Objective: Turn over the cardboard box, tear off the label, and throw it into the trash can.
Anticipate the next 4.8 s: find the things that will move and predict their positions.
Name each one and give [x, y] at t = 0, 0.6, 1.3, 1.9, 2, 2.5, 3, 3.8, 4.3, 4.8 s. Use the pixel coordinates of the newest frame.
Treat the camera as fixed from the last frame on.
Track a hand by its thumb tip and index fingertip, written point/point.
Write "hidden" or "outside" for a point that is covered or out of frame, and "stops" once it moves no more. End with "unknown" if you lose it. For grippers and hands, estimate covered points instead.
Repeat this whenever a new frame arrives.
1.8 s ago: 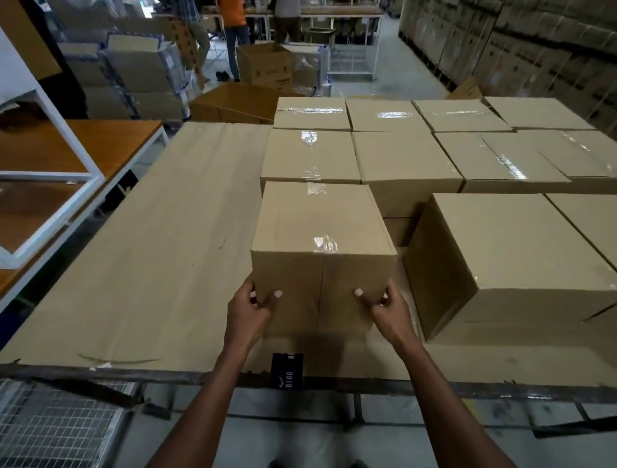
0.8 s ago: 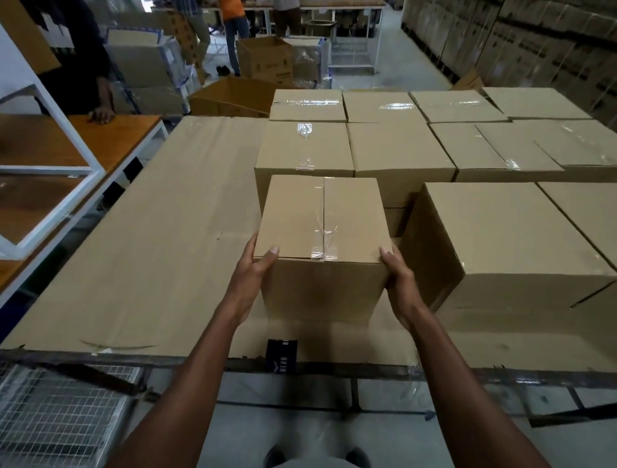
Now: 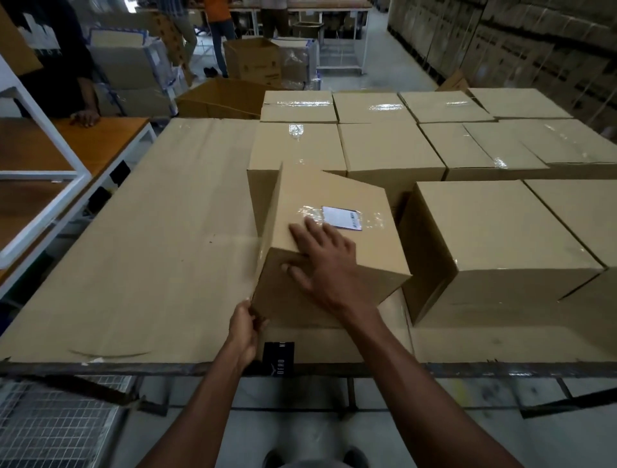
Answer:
navy and white label with clear tape: [341, 218] [341, 218] [341, 218] [317, 224] [317, 225] [296, 226] [343, 205] [418, 166] [500, 172] outside
left hand: [254, 305]/[268, 303] [250, 284]/[266, 295] [265, 250]/[258, 221] [274, 244]/[259, 221] [275, 246]/[258, 221] [276, 246]/[259, 221] [276, 246]/[259, 221] [275, 248]/[259, 223] [310, 238]/[308, 219] [590, 337]/[596, 334]
right hand: [286, 266]/[294, 223] [281, 288]/[284, 256] [271, 235]/[285, 235] [275, 231]/[285, 236] [276, 230]/[286, 236] [303, 211]/[308, 220] [367, 162]/[368, 175] [428, 122]/[427, 137] [542, 121]/[534, 135] outside

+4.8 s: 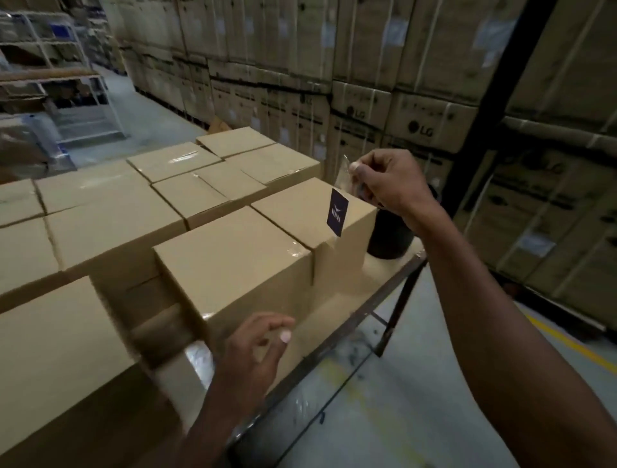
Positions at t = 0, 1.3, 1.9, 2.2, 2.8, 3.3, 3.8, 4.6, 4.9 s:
brown cardboard box: [67, 386] [67, 386] [67, 386] [67, 386] [67, 386] [67, 386] [41, 396] [106, 358] [117, 351]
navy and white label with clear tape: [336, 212] [414, 168] [407, 200] hidden hidden hidden hidden hidden hidden
left hand: [286, 329]/[293, 322] [390, 177]/[390, 165] [396, 176]/[396, 169] [384, 188]/[383, 180] [233, 348]/[226, 333] outside outside [3, 402]/outside [20, 390]/outside
right hand: [354, 164]/[353, 176] [422, 147]/[421, 153] [416, 169]/[411, 169] [404, 174]/[398, 168] [272, 285]/[257, 271] [139, 339]/[128, 322] [81, 363]/[95, 324] [120, 339]/[139, 306] [129, 329]/[149, 300]

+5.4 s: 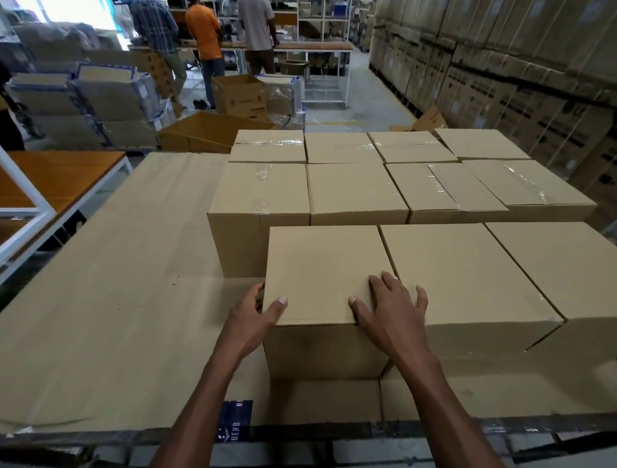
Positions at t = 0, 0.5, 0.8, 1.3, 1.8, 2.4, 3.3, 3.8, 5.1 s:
brown cardboard box: [258, 210] [258, 210] [258, 210] [258, 210] [254, 212] [253, 213] [199, 233] [183, 264] [161, 264]
left hand: [282, 294]/[267, 278] [283, 295]/[266, 279] [283, 296]/[266, 279] [227, 219]/[219, 212] [225, 214]/[220, 205] [216, 211]/[204, 206] [145, 221]/[152, 229] [124, 316]/[112, 291] [104, 286]/[102, 266]
right hand: [355, 292]/[372, 274] [355, 293]/[372, 273] [353, 289]/[370, 270] [276, 220]/[296, 210] [275, 213]/[298, 203] [263, 213]/[282, 211] [218, 220]/[237, 219] [203, 313]/[228, 291] [191, 287]/[222, 268]

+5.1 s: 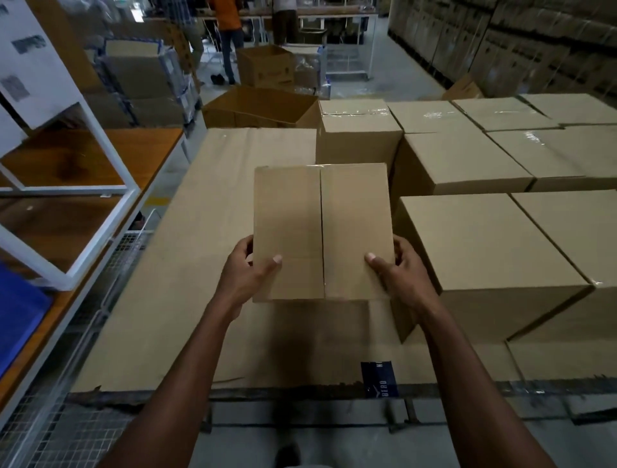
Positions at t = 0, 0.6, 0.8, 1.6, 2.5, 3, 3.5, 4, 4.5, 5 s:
brown cardboard box: [322, 233] [319, 263] [322, 264] [325, 257] [315, 253] [300, 248] [313, 255] [322, 262] [318, 273] [312, 252]
left hand: [279, 254]/[263, 236] [266, 323]/[262, 299] [238, 280]/[246, 274] [272, 302]/[262, 279] [251, 271]/[257, 278] [212, 285]/[231, 286] [254, 269]/[247, 263] [265, 323]/[255, 297] [265, 342]/[264, 316] [258, 294]/[244, 269]
right hand: [369, 253]/[383, 236] [378, 320]/[375, 301] [410, 276]/[392, 270] [371, 305]/[385, 276] [379, 280]/[386, 258] [313, 286]/[325, 249] [368, 273]/[382, 254] [367, 336]/[380, 312] [366, 322]/[388, 289] [403, 302]/[382, 296]

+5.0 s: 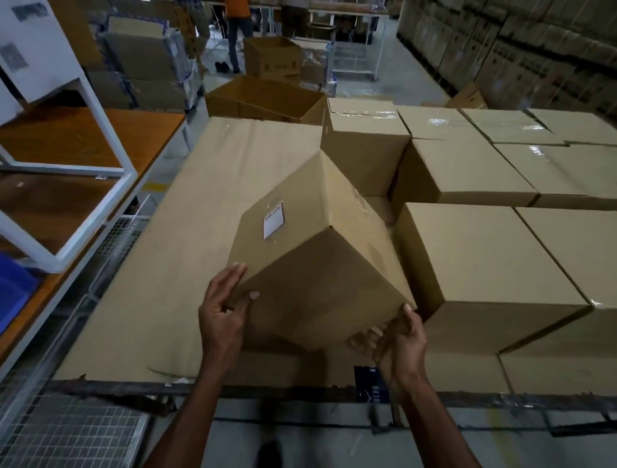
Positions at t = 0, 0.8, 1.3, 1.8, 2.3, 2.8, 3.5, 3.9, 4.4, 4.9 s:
brown cardboard box: [316, 253] [320, 276] stops
navy and white label with clear tape: [274, 221] [274, 221] [274, 221] [274, 221] [328, 250] [326, 250] [343, 258] [356, 266] [429, 257] outside
left hand: [258, 292]/[245, 265] [275, 307]/[280, 284] [268, 256]/[258, 233] [300, 246]/[286, 219] [301, 245]/[287, 220] [301, 246]/[285, 221] [299, 246]/[285, 220] [299, 246]/[285, 221] [344, 244]/[338, 229] [579, 316]/[580, 300]
right hand: [403, 309]/[381, 301] [373, 334]/[371, 359] [375, 237]/[373, 243] [321, 213]/[318, 206] [332, 217]/[325, 217] [330, 222]/[328, 218] [371, 210]/[367, 209] [389, 219]/[386, 215] [462, 211]/[458, 204] outside

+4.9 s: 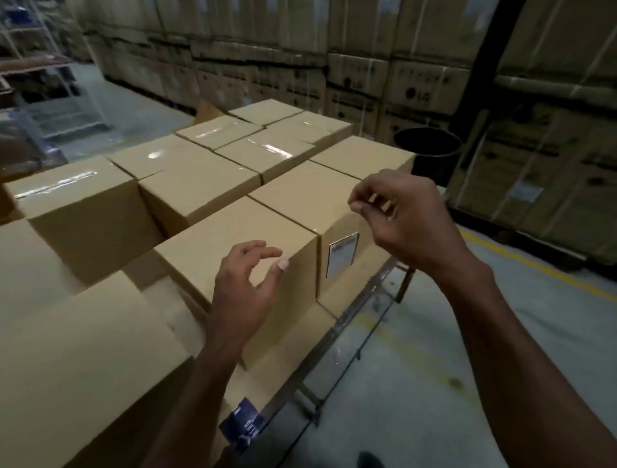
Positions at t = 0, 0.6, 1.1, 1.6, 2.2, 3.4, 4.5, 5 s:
navy and white label with clear tape: [342, 255] [473, 163] [463, 103] [446, 119] hidden hidden hidden hidden
left hand: [283, 263]/[281, 251] [420, 186]/[415, 183] [425, 133]/[423, 129] [420, 131]/[418, 128] [420, 137]/[416, 135] [362, 192]/[354, 185] [252, 228]/[241, 215] [157, 302]/[140, 290]
right hand: [355, 206]/[353, 205] [473, 136]/[470, 134] [468, 80]/[465, 79] [439, 112]/[437, 113] [429, 133]/[426, 132] [362, 174]/[352, 168] [265, 213]/[251, 206] [191, 285]/[174, 270]

